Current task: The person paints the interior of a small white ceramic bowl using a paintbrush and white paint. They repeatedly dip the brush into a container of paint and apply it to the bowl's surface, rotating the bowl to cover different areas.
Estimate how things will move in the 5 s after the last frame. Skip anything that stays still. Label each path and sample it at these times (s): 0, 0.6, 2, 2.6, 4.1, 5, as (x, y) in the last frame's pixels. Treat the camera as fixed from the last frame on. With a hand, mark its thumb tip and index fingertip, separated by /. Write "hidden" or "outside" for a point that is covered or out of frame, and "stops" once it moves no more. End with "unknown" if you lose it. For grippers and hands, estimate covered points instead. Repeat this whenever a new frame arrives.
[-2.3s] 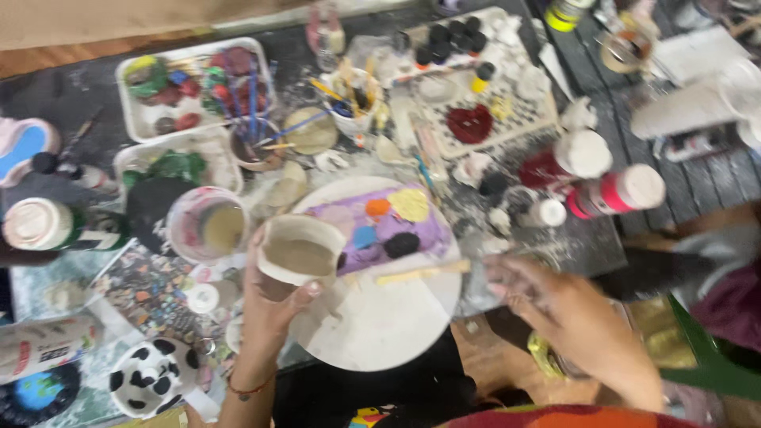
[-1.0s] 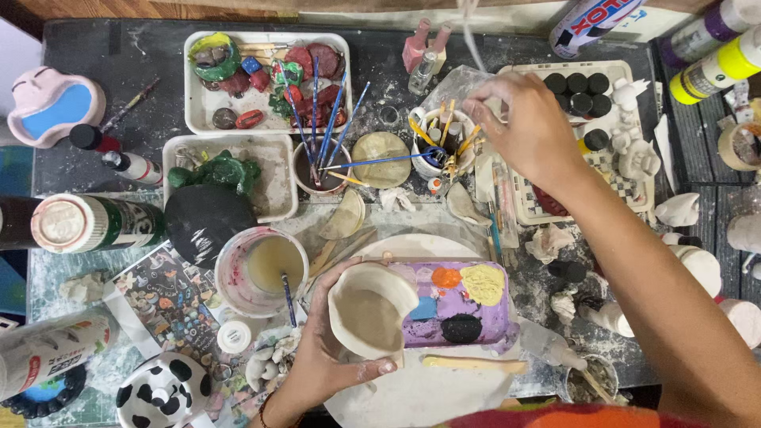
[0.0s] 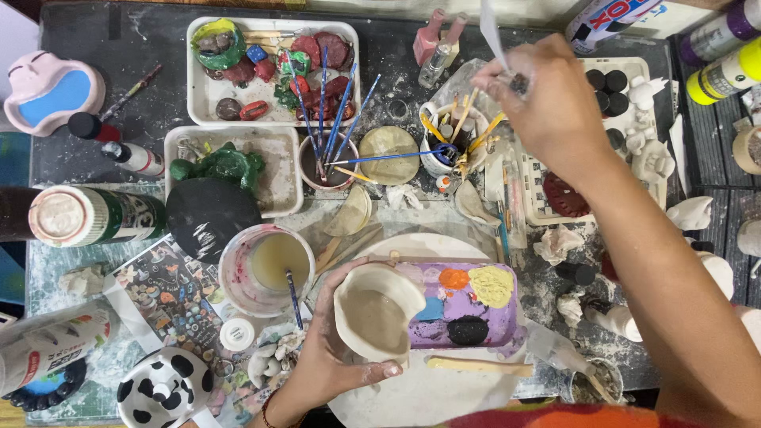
small white ceramic bowl: (376, 311) (375, 319) (411, 386) (478, 418) (491, 414) (474, 416)
thin wooden paintbrush: (465, 114) (504, 97) (530, 300) outside outside outside
flat wooden stirring stick: (602, 389) (602, 389) (602, 389) (643, 409) (636, 415) outside
left hand: (397, 373)/(362, 265) (397, 383)/(357, 272) outside/(414, 337) outside/(506, 371) outside/(511, 369) outside/(499, 383)
right hand: (482, 85)/(486, 76) (558, 44)/(559, 49) (565, 315)/(535, 299) (633, 411)/(662, 412) (617, 401)/(626, 393) outside

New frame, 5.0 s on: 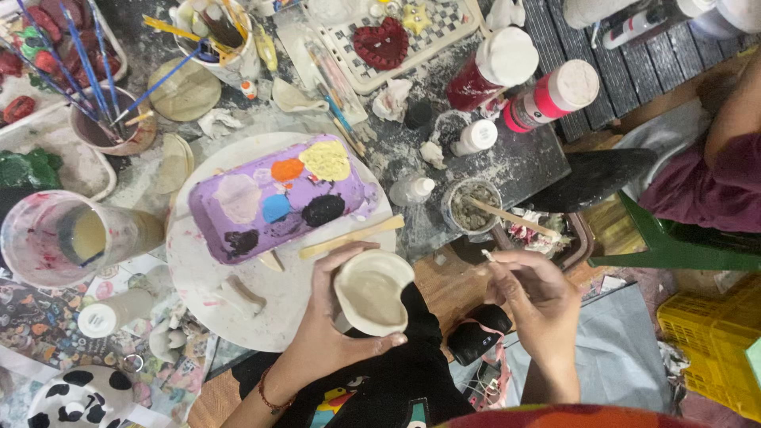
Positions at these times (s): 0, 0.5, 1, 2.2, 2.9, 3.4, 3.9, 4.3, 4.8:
small white ceramic bowl: (372, 292) (371, 314) (353, 317) (350, 326) stops
thin wooden paintbrush: (491, 259) (477, 271) (478, 297) (489, 266) (487, 258) (491, 260) (498, 295) (496, 290) (490, 248)
left hand: (401, 343)/(361, 251) (399, 340)/(354, 294) (379, 340)/(337, 308) (464, 300)/(460, 271) (460, 295)/(457, 266) (461, 296)/(456, 265) (475, 310)/(482, 277) (473, 323)/(478, 281) (459, 317)/(462, 274)
right hand: (497, 273)/(497, 255) (479, 282)/(474, 265) (479, 304)/(472, 290) (494, 270)/(489, 263) (491, 261)/(486, 254) (496, 266)/(489, 255) (503, 299)/(498, 292) (502, 289)/(496, 285) (491, 250)/(494, 240)

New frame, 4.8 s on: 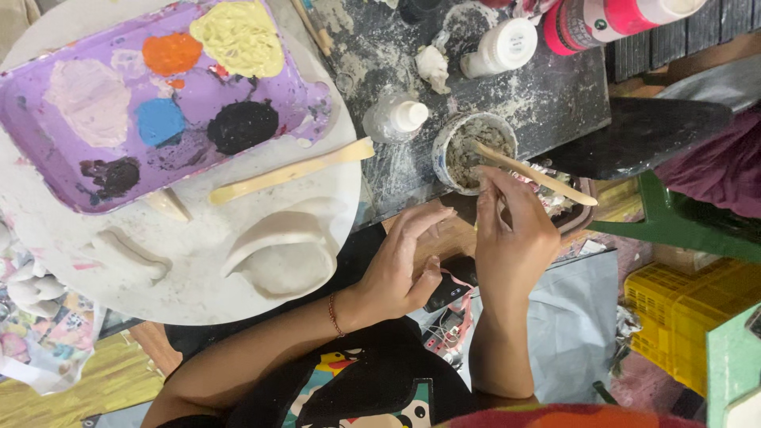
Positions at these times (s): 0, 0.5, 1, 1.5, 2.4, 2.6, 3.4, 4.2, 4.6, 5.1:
thin wooden paintbrush: (485, 181) (487, 182) (497, 196) (494, 254) (478, 280) (474, 279) (476, 285) (472, 289) (468, 279) (473, 281)
left hand: (432, 261)/(444, 209) (423, 256)/(431, 201) (425, 256)/(435, 202) (449, 279)/(483, 241) (465, 298)/(473, 278) (462, 292)/(468, 277) (459, 295)/(464, 281) (451, 306)/(462, 291) (451, 290)/(466, 270) (434, 294)/(464, 277)
right hand: (486, 183)/(492, 170) (491, 186)/(493, 176) (501, 206)/(498, 193) (497, 259)/(497, 251) (481, 287)/(490, 278) (480, 291)/(485, 281) (478, 291)/(482, 291) (476, 292)/(479, 298) (473, 289)/(471, 276) (474, 285)/(470, 281)

